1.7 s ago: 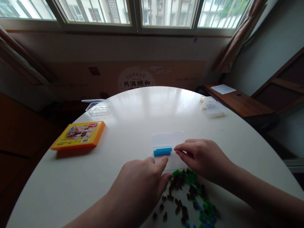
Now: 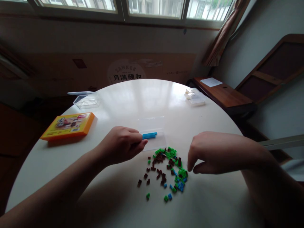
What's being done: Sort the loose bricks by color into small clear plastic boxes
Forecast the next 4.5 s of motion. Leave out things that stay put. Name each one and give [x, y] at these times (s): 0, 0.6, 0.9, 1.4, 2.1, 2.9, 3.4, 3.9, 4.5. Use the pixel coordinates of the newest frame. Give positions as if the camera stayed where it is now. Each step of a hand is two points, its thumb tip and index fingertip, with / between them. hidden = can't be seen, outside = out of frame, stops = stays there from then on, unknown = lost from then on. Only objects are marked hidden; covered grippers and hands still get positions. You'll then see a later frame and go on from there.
left hand: [144, 142]/[130, 149] [150, 154]/[142, 157] [150, 152]/[140, 155] [148, 151]/[135, 155] [147, 163]/[133, 163] [155, 170]/[145, 171] [166, 198]/[174, 200] [164, 190]/[169, 193] [161, 188]/[163, 195]
right hand: [200, 170]/[188, 177] [190, 154]/[176, 164] [188, 148]/[176, 154] [193, 162]/[183, 171] [198, 178]/[190, 186] [198, 177]/[195, 184] [197, 187]/[190, 193] [197, 189]/[190, 196] [201, 181]/[192, 189]

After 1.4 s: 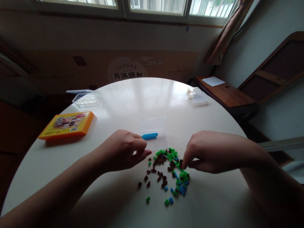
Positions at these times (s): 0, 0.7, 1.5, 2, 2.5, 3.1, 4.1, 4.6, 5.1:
left hand: [148, 152]/[135, 157] [147, 165]/[133, 165] [156, 173]/[145, 174] [167, 202]/[175, 204] [165, 194]/[170, 197] [161, 191]/[164, 198] [160, 227]/outside [128, 213]/[129, 227] [120, 164]/[122, 171]
right hand: [195, 165]/[184, 174] [201, 181]/[192, 189] [201, 181]/[197, 188] [199, 192]/[191, 197] [199, 193]/[191, 200] [204, 185]/[194, 193] [199, 179]/[191, 187] [194, 174]/[187, 180] [180, 156]/[171, 160]

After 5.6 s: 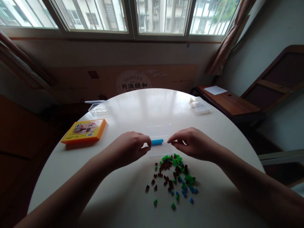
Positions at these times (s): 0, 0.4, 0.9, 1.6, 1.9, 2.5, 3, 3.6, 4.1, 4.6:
small blue brick: hidden [159, 149] [159, 150] [163, 146] [163, 144] stops
left hand: [148, 148]/[150, 149] [158, 148]/[160, 148] [151, 146]/[151, 149] [153, 150]/[149, 152] [154, 152]/[148, 153] [155, 153]/[148, 153] [155, 153]/[148, 153] [154, 153]/[150, 151] [156, 157]/[161, 148] [158, 160]/[160, 149]
right hand: [175, 145]/[167, 145] [173, 145]/[166, 145] [169, 148]/[158, 151] [166, 146]/[164, 147] [166, 144]/[164, 145] stops

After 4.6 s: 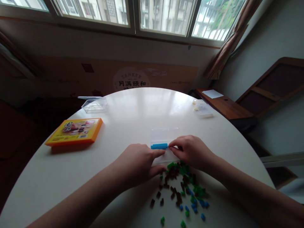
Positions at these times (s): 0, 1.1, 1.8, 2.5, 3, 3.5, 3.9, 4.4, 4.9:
left hand: [164, 169]/[165, 155] [161, 169]/[165, 165] [156, 164]/[149, 167] [155, 168]/[146, 168] [159, 171]/[163, 160] [161, 172]/[163, 153] [162, 170]/[163, 151] [163, 169]/[164, 152] [162, 171]/[164, 153]

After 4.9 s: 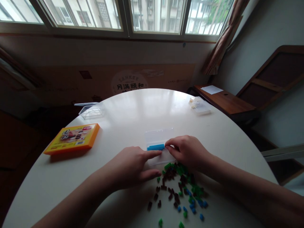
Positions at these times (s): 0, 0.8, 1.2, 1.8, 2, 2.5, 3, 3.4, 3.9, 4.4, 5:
left hand: [158, 173]/[160, 154] [156, 152]/[145, 160] [152, 147]/[141, 157] [153, 149]/[144, 158] [151, 148]/[142, 158] [152, 148]/[143, 159] [154, 150]/[144, 160] [154, 154]/[148, 160] [154, 155]/[145, 162] [155, 157]/[146, 163] [155, 157]/[146, 163]
right hand: [169, 147]/[165, 148] [194, 188]/[187, 199] [200, 201]/[194, 213] [193, 211]/[193, 215] [192, 213]/[195, 216] [195, 209]/[200, 211] [199, 211]/[197, 218] [168, 152]/[167, 153] [168, 152]/[166, 152] [167, 149]/[166, 150] [166, 150]/[165, 150]

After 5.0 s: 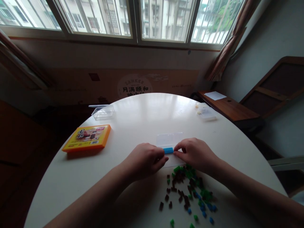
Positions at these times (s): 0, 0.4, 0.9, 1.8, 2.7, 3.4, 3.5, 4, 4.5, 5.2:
left hand: [166, 159]/[158, 164] [166, 158]/[158, 164] [165, 159]/[157, 163] [166, 158]/[157, 163] [164, 153]/[155, 159] [164, 152]/[155, 159] [164, 152]/[155, 159] [164, 152]/[154, 159] [163, 152]/[154, 159] [164, 154]/[154, 161]
right hand: [176, 152]/[174, 153] [176, 152]/[175, 153] [177, 153]/[175, 155] [183, 151]/[181, 152] [232, 209]/[228, 216] [224, 202]/[234, 210] [225, 202]/[232, 211] [225, 201]/[232, 211] [223, 204]/[228, 211] unknown

